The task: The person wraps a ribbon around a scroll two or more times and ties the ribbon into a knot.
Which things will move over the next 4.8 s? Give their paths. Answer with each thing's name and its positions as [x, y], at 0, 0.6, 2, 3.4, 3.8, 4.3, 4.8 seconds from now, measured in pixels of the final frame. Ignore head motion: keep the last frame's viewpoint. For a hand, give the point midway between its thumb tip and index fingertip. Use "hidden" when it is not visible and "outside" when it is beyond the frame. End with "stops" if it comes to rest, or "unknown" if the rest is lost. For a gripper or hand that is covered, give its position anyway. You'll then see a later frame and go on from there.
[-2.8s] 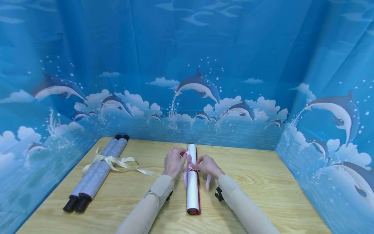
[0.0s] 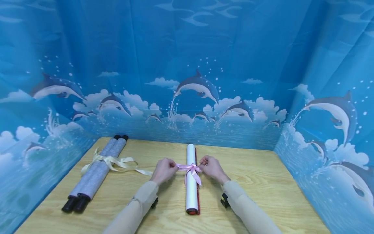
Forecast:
left hand: [176, 170] [173, 171] [165, 176] [169, 159] [172, 160] [185, 172] [195, 181]
right hand: [199, 166] [200, 168] [198, 169] [207, 161] [204, 165] [199, 170] [195, 175]

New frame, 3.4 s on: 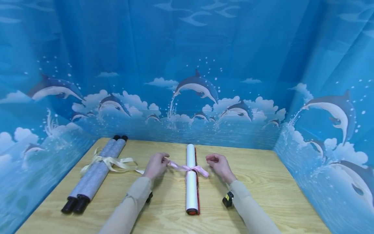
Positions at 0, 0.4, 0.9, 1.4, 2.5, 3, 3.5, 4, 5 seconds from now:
white scroll with red edge: [192, 178] [192, 178] [192, 178] [192, 177] [180, 176] [161, 169] [139, 162] [112, 152] hidden
pink ribbon: [190, 169] [191, 169] [192, 169] [193, 170] [185, 168] [165, 161] [143, 155] [116, 145] hidden
left hand: [168, 160] [172, 160] [185, 173] [195, 181] [180, 177] [157, 166] [134, 159] [106, 150] unknown
right hand: [207, 161] [204, 165] [198, 170] [195, 175] [199, 173] [210, 167] [217, 169] [217, 170] unknown

